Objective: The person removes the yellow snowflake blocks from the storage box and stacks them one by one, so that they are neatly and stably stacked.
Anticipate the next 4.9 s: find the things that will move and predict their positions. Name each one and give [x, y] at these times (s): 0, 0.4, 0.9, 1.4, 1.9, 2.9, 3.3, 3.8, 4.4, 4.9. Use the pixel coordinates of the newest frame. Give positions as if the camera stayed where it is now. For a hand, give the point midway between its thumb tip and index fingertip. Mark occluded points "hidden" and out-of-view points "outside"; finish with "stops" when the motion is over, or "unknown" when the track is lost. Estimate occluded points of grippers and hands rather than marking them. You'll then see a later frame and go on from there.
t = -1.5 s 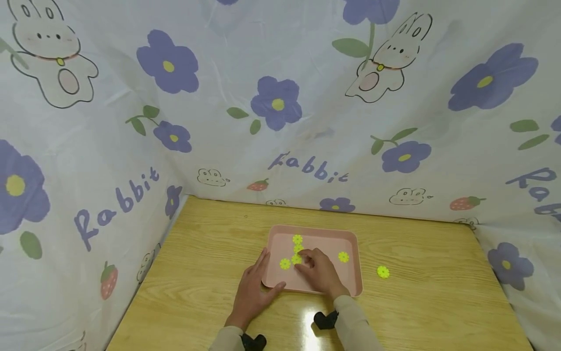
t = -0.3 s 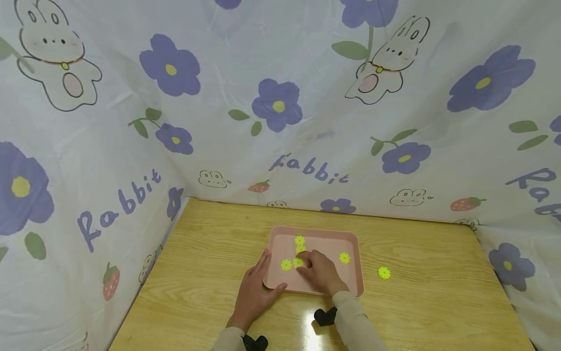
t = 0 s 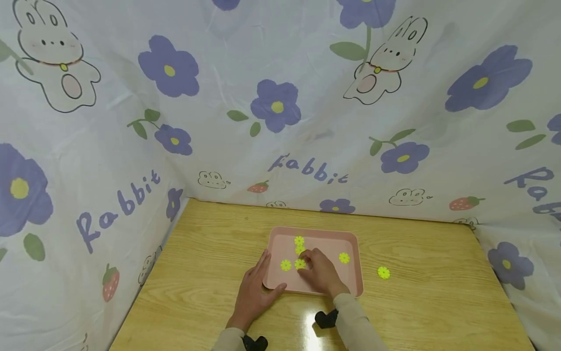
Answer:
yellow snowflake block: [300, 264] [300, 265] [301, 265] [303, 265] [309, 263] [333, 261] [339, 260] [348, 260] [361, 262] [371, 264]
right hand: [290, 263] [291, 263] [291, 265] [293, 264] [299, 262] [321, 261] [328, 259] [336, 259] [348, 260] [358, 262]

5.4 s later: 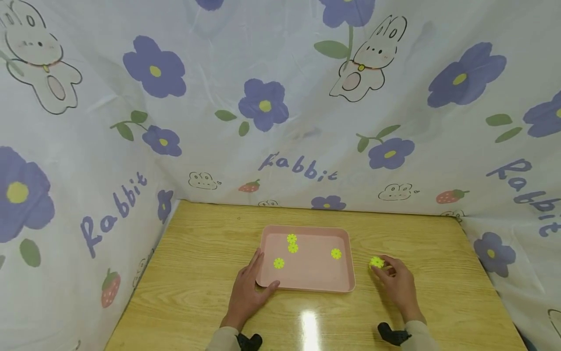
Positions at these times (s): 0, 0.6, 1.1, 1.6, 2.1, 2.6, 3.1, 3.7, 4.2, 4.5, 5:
right hand: [365, 259] [369, 263] [365, 263] [364, 263] [366, 264] [366, 264] [367, 265] [367, 265] [368, 260] [359, 252] [333, 244]

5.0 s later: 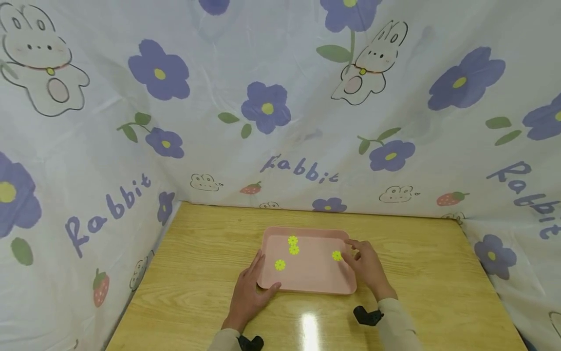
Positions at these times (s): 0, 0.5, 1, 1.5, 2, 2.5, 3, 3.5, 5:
yellow snowflake block: [337, 255] [337, 255] [337, 256] [337, 256] [335, 257] [335, 259] [333, 261] [336, 256] [380, 264]
right hand: [334, 246] [329, 252] [327, 254] [329, 256] [327, 255] [326, 257] [323, 261] [325, 256] [368, 263]

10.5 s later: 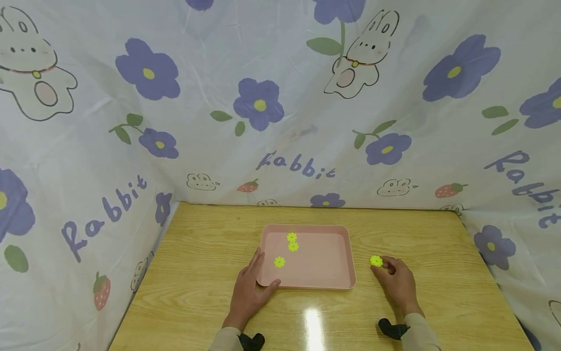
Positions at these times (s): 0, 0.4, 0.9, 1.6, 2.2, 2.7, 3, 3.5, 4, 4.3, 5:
yellow snowflake block: [280, 261] [280, 261] [280, 261] [280, 261] [280, 261] [280, 261] [279, 262] [282, 262] [283, 263] [284, 263] [292, 260]
right hand: [366, 261] [367, 258] [372, 254] [351, 235] [291, 242] [272, 259] [270, 261] [272, 262] [273, 262] [275, 263] [282, 259]

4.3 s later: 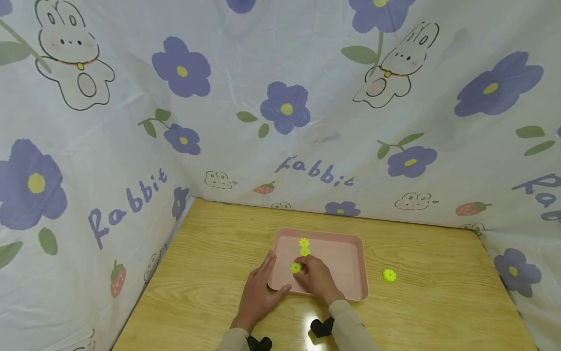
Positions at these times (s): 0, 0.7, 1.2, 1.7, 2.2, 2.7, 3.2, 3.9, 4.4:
yellow snowflake block: [295, 267] [304, 265] [324, 261] [340, 260] [364, 261] [392, 267] [397, 272] [391, 272] [390, 271]
right hand: [287, 266] [294, 264] [313, 261] [329, 259] [353, 259] [380, 264] [385, 270] [380, 268] [379, 269]

